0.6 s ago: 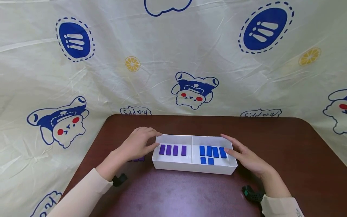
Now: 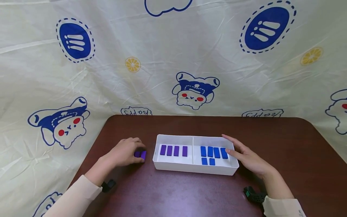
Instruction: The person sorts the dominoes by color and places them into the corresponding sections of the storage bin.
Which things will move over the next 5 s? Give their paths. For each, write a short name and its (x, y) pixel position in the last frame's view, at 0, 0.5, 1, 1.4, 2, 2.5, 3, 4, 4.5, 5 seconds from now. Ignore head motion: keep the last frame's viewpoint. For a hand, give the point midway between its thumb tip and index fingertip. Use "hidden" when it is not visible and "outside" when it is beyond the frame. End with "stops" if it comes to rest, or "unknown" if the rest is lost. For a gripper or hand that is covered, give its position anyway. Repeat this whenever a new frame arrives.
purple domino: (143, 155) (143, 154) (145, 152) (145, 150) (148, 147) (152, 145) (160, 145) (162, 151) (162, 153) (163, 155)
left hand: (152, 153) (152, 154) (153, 152) (154, 150) (156, 148) (160, 146) (168, 146) (171, 151) (171, 154) (172, 157)

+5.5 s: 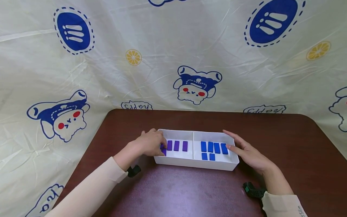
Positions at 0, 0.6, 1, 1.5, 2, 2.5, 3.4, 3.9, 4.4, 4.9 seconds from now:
purple domino: (137, 153) (137, 153) (137, 153) (137, 153) (137, 153) (137, 153) (138, 150) (139, 149) (140, 147) (143, 144)
left hand: (172, 152) (171, 153) (172, 151) (171, 138) (158, 137) (147, 147) (146, 150) (147, 149) (148, 147) (151, 144)

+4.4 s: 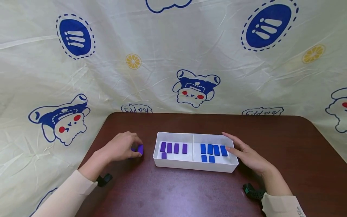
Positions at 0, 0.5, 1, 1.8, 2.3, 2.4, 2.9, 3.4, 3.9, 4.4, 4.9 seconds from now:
purple domino: (140, 149) (143, 146) (147, 144) (159, 144) (165, 145) (167, 146) (170, 147) (173, 150) hidden hidden hidden
left hand: (148, 150) (151, 147) (155, 145) (167, 144) (176, 147) (177, 148) (180, 150) (180, 152) (182, 154) stops

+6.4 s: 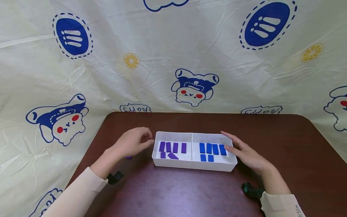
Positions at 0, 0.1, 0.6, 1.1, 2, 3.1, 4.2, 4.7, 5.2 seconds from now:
purple domino: (129, 157) (129, 157) (129, 157) (131, 151) (138, 149) (146, 144) (160, 144) (166, 146) (173, 148)
left hand: (158, 140) (156, 141) (143, 151) (141, 151) (148, 151) (156, 147) (169, 145) (175, 146) (182, 149)

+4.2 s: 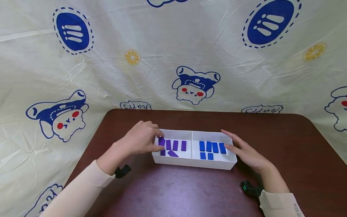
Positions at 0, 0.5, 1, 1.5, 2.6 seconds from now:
purple domino: (162, 142) (167, 144) (174, 146) (179, 149) (185, 154)
left hand: (170, 143) (175, 144) (182, 147) (188, 150) (192, 155)

